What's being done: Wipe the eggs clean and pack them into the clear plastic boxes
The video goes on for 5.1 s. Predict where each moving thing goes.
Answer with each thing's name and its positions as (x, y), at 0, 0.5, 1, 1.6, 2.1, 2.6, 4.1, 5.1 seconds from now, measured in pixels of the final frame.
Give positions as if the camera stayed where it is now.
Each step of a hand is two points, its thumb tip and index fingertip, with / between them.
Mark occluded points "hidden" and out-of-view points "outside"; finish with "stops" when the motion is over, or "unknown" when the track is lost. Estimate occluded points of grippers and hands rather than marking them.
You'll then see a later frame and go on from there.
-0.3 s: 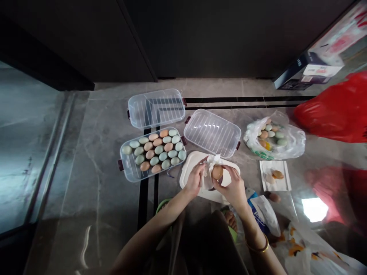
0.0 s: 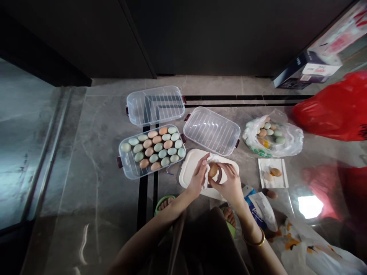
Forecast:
crumpled white tissue: (209, 165) (205, 174) (215, 171) (228, 167) (223, 171) (227, 170) (223, 169) (221, 167)
brown egg: (213, 170) (210, 176) (213, 175) (218, 167) (215, 169) (219, 172) (217, 171) (220, 175)
left hand: (206, 161)/(209, 155) (207, 162)/(209, 167) unknown
right hand: (213, 176)/(214, 164) (209, 183)/(210, 170) (209, 184)/(214, 169) (216, 176)/(226, 159) (224, 166)/(212, 164) (229, 165)/(221, 165) (222, 162)/(215, 166) (219, 160)/(217, 164)

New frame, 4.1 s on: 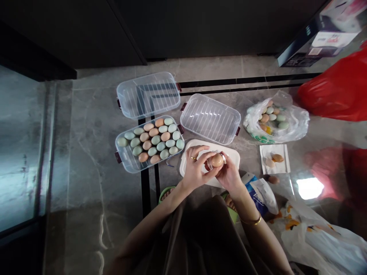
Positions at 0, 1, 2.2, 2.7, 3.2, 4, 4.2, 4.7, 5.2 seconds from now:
crumpled white tissue: (223, 158) (221, 156) (223, 154) (230, 153) (222, 160) (232, 153) (221, 162) (225, 161) (198, 148)
brown egg: (217, 160) (220, 164) (221, 159) (219, 159) (216, 161) (221, 161) (216, 162) (214, 159) (189, 157)
left hand: (218, 165)/(215, 154) (217, 168)/(223, 158) (222, 165)/(221, 152) (217, 164)/(221, 152) (216, 156)/(218, 162) (215, 155)/(225, 168) (212, 153)/(219, 168) (210, 150)/(217, 170) (192, 155)/(186, 150)
right hand: (222, 151)/(214, 155) (218, 149)/(217, 153) (222, 147)/(215, 151) (224, 148)/(223, 155) (219, 158)/(218, 149) (236, 152)/(223, 149) (215, 164)/(215, 155) (222, 158)/(219, 152) (192, 146)/(192, 151)

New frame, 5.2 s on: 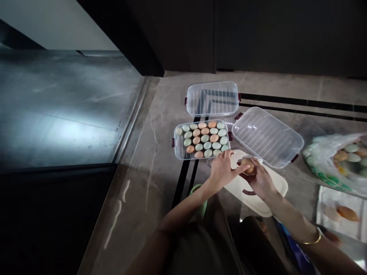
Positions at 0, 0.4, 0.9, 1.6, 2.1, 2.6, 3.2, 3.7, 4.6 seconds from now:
crumpled white tissue: (255, 160) (229, 147) (203, 159) (196, 153) (198, 152) (202, 153) (207, 154) (204, 156) (211, 164)
brown egg: (247, 166) (223, 156) (186, 157) (186, 156) (189, 155) stops
green egg: (188, 142) (188, 142) (188, 142) (188, 142) (188, 142) (188, 142) (186, 142) (182, 140) (180, 139)
left hand: (249, 165)/(240, 158) (227, 158)/(224, 148) (191, 155)/(188, 154) (189, 157)/(186, 154) (192, 155)/(186, 150) (193, 153)/(187, 151) (188, 143)/(184, 139) (180, 142)/(183, 138) (182, 142)/(179, 136)
right hand: (251, 156)/(245, 160) (223, 142)/(224, 151) (201, 150)/(202, 155) (195, 146)/(192, 149) (198, 145)/(194, 148) (203, 145)/(197, 147) (205, 146)/(202, 149) (203, 147)/(202, 150) (213, 153)/(211, 157)

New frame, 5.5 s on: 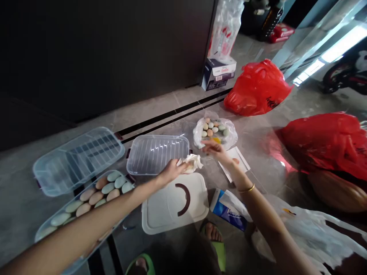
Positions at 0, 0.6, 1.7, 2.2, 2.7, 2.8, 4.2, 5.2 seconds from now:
crumpled white tissue: (192, 163) (174, 191) (157, 181) (152, 193) (151, 201) (151, 202) (69, 262) (74, 270)
pale whitish-green egg: hidden (211, 125) (164, 186) (162, 192) (165, 191) (164, 189) (73, 235) hidden
left hand: (192, 164)/(188, 168) (170, 189)/(172, 187) (151, 186)/(159, 177) (147, 186)/(156, 190) (149, 189)/(152, 201) (148, 191)/(152, 199) (60, 265)/(70, 253) (58, 270)/(70, 254)
right hand: (204, 147)/(201, 143) (216, 132)/(214, 128) (161, 195)/(164, 182) (157, 202)/(160, 187) (159, 201)/(162, 184) (161, 195)/(160, 185) (68, 238)/(69, 232) (62, 247)/(61, 244)

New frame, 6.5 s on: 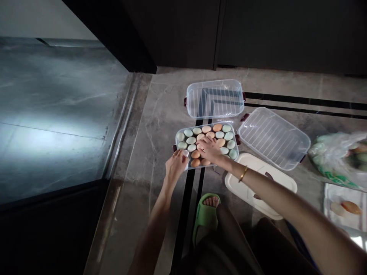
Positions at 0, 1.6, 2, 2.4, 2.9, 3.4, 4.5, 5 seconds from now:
crumpled white tissue: (186, 156) (310, 177) (316, 156) (331, 177) (200, 187) (182, 176) (197, 163) (342, 174)
green egg: hidden (366, 169) (366, 165) (329, 187) (216, 158) (183, 156) (184, 153) (184, 153)
left hand: (184, 157)/(186, 152) (314, 167)/(304, 175) (312, 155)/(302, 168) (325, 176)/(321, 181) (195, 171)/(196, 178) (179, 168)/(180, 164) (200, 158)/(199, 157) (348, 172)/(340, 165)
right hand: (200, 148)/(196, 145) outside/(366, 164) outside/(360, 163) (343, 182)/(321, 179) (215, 163)/(213, 152) (184, 157)/(181, 154) (266, 165)/(262, 163) outside

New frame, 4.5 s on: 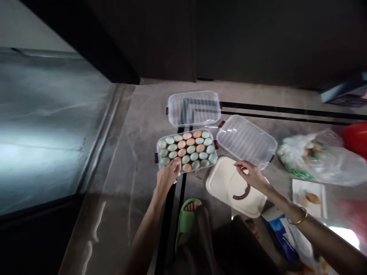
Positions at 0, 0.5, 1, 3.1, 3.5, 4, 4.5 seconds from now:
crumpled white tissue: (177, 170) (295, 169) (298, 165) (169, 180) (168, 172) (157, 181) hidden
grey-green egg: hidden hidden (325, 151) (170, 175) (174, 172) (164, 174) (167, 170)
left hand: (179, 165)/(179, 163) (298, 167)/(293, 162) (299, 163)/(297, 164) (168, 171)/(173, 172) (166, 172)/(174, 170) (156, 178)/(157, 179) (163, 176)/(162, 168)
right hand: (237, 167)/(234, 165) (321, 157)/(318, 151) (324, 151)/(320, 149) (170, 182)/(171, 171) (173, 176)/(174, 167) (162, 178)/(163, 172) (167, 171)/(166, 169)

